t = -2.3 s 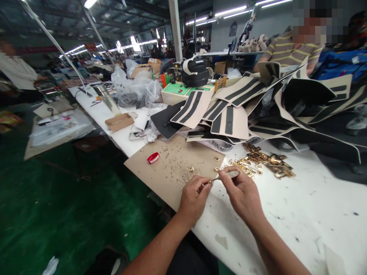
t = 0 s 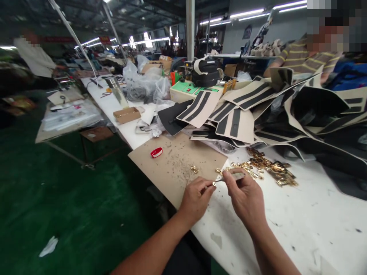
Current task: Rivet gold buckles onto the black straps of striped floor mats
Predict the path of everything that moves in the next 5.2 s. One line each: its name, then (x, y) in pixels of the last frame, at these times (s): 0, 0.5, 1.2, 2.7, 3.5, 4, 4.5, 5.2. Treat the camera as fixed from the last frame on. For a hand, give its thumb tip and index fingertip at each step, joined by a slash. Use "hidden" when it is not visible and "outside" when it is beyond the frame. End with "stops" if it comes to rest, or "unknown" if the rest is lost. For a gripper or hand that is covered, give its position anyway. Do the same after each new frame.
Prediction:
small hand tool with pale handle: (233, 177) (230, 177) (261, 169) (229, 175) (228, 178) (225, 179) (270, 170) (267, 169)
small gold buckle: (214, 183) (214, 183) (198, 174) hidden hidden hidden hidden hidden
small gold buckle: hidden hidden hidden (218, 182) (210, 184) (211, 183) (202, 172) hidden
left hand: (214, 186)/(220, 184) (214, 187)/(219, 184) (198, 179)/(200, 173) (225, 185)/(220, 182) (215, 186)/(214, 183) (213, 185)/(215, 185) (205, 175)/(207, 169) (222, 176)/(220, 175)
right hand: (224, 172)/(226, 179) (222, 173)/(224, 180) (253, 162)/(250, 176) (232, 166)/(231, 175) (221, 172)/(222, 180) (217, 176)/(219, 183) (264, 162)/(258, 170) (258, 161)/(254, 170)

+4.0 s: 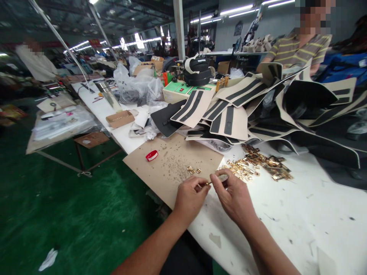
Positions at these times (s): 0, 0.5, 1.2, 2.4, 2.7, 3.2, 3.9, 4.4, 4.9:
small hand tool with pale handle: (220, 179) (262, 167) (260, 167) (249, 170) (271, 166) (273, 165) (228, 176) stops
small gold buckle: (207, 184) (198, 173) hidden hidden hidden hidden hidden hidden hidden
small gold buckle: hidden hidden (217, 174) (200, 177) hidden hidden hidden hidden hidden
small gold buckle: hidden hidden hidden hidden hidden (229, 172) (209, 184) stops
left hand: (209, 186)/(211, 185) (201, 176)/(202, 169) (217, 176)/(216, 175) (197, 181)/(202, 180) (210, 179)/(215, 175) (227, 176)/(232, 175) (214, 188)/(208, 184) stops
right hand: (211, 177)/(214, 183) (256, 160)/(251, 168) (251, 160)/(247, 168) (238, 164)/(235, 173) (262, 158)/(258, 164) (264, 158)/(259, 164) (221, 172)/(221, 179) stops

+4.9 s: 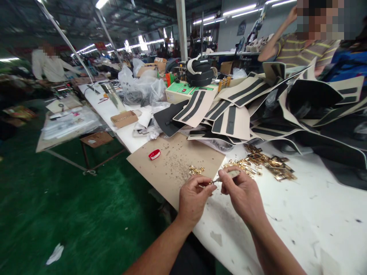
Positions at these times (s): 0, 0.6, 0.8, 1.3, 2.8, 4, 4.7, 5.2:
small hand tool with pale handle: (228, 176) (231, 175) (232, 175) (277, 165) (228, 172) (228, 173) (226, 175) (269, 164)
small gold buckle: (212, 183) (213, 183) (212, 183) (196, 173) hidden hidden hidden hidden
small gold buckle: hidden hidden hidden hidden (222, 182) (210, 178) (208, 178) (194, 174)
left hand: (216, 186)/(212, 183) (213, 187)/(212, 181) (212, 187)/(211, 179) (197, 177)/(200, 169) (223, 180)/(222, 185) (211, 179)/(209, 177) (211, 180)/(206, 177) (195, 177)/(199, 173)
right hand: (220, 171)/(221, 178) (223, 170)/(224, 180) (224, 169)/(224, 180) (273, 155)/(268, 165) (233, 165)/(233, 173) (220, 168)/(221, 175) (217, 171)/(217, 178) (261, 157)/(257, 161)

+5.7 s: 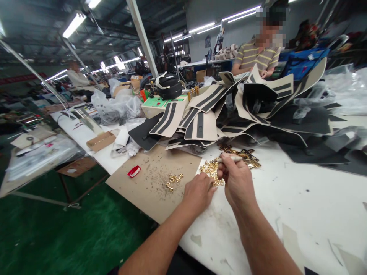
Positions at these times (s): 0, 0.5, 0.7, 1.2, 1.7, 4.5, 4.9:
small hand tool with pale handle: (232, 159) (228, 160) (210, 168) (199, 176) (198, 177) (135, 166) (188, 157)
small gold buckle: (214, 183) (209, 182) (192, 182) (190, 183) (191, 183) hidden (179, 188)
left hand: (216, 189)/(216, 186) (209, 184)/(209, 184) (191, 185)/(191, 186) (187, 187)/(189, 188) (189, 187)/(190, 188) unknown
right hand: (222, 154)/(223, 158) (220, 155)/(221, 158) (202, 165)/(204, 171) (191, 173)/(195, 180) (189, 174)/(194, 182) (127, 166)/(132, 168) (187, 152)/(190, 158)

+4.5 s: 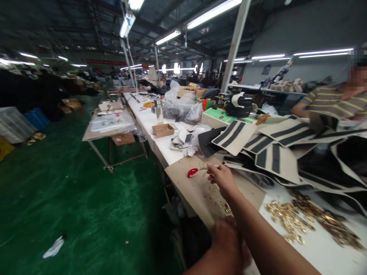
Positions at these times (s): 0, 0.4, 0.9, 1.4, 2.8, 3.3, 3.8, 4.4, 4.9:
small hand tool with pale handle: (213, 167) (310, 192) (366, 240) (362, 242) (322, 228) (337, 236) (329, 236) (343, 241) outside
small gold buckle: hidden hidden hidden (292, 224) (303, 229) (293, 229) (295, 232) (296, 233) (254, 205)
right hand: (206, 164)/(208, 167) (314, 187)/(308, 193) outside outside/(360, 233) (333, 224)/(320, 224) (330, 228)/(324, 234) (320, 228)/(318, 237) (331, 229)/(328, 241) outside/(364, 244)

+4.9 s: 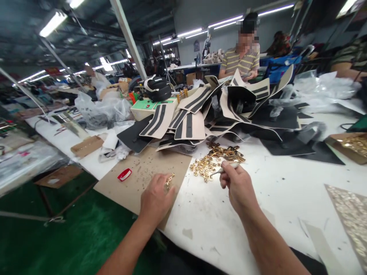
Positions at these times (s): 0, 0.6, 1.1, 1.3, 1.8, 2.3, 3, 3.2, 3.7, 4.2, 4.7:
small hand tool with pale handle: (227, 168) (227, 168) (208, 177) (206, 179) (204, 182) (214, 177) (230, 167) (228, 166) (222, 171) (211, 176) (210, 177)
small gold buckle: hidden (206, 180) (197, 188) (197, 190) (198, 192) (197, 193) hidden hidden hidden hidden hidden
left hand: (174, 185)/(175, 177) (207, 182)/(207, 180) (199, 189)/(198, 178) (201, 191)/(197, 179) (200, 191)/(196, 177) (196, 193)/(194, 176) (206, 178)/(209, 176) (208, 176)/(210, 176) (198, 182)/(203, 185) (200, 186)/(203, 188) (200, 187)/(203, 187)
right hand: (223, 162)/(223, 170) (224, 160)/(224, 168) (202, 174)/(206, 180) (199, 177)/(204, 182) (197, 181)/(201, 185) (207, 173)/(210, 181) (226, 160)/(227, 167) (225, 160)/(227, 167) (216, 165)/(218, 172) (204, 171)/(208, 178) (203, 174)/(207, 181)

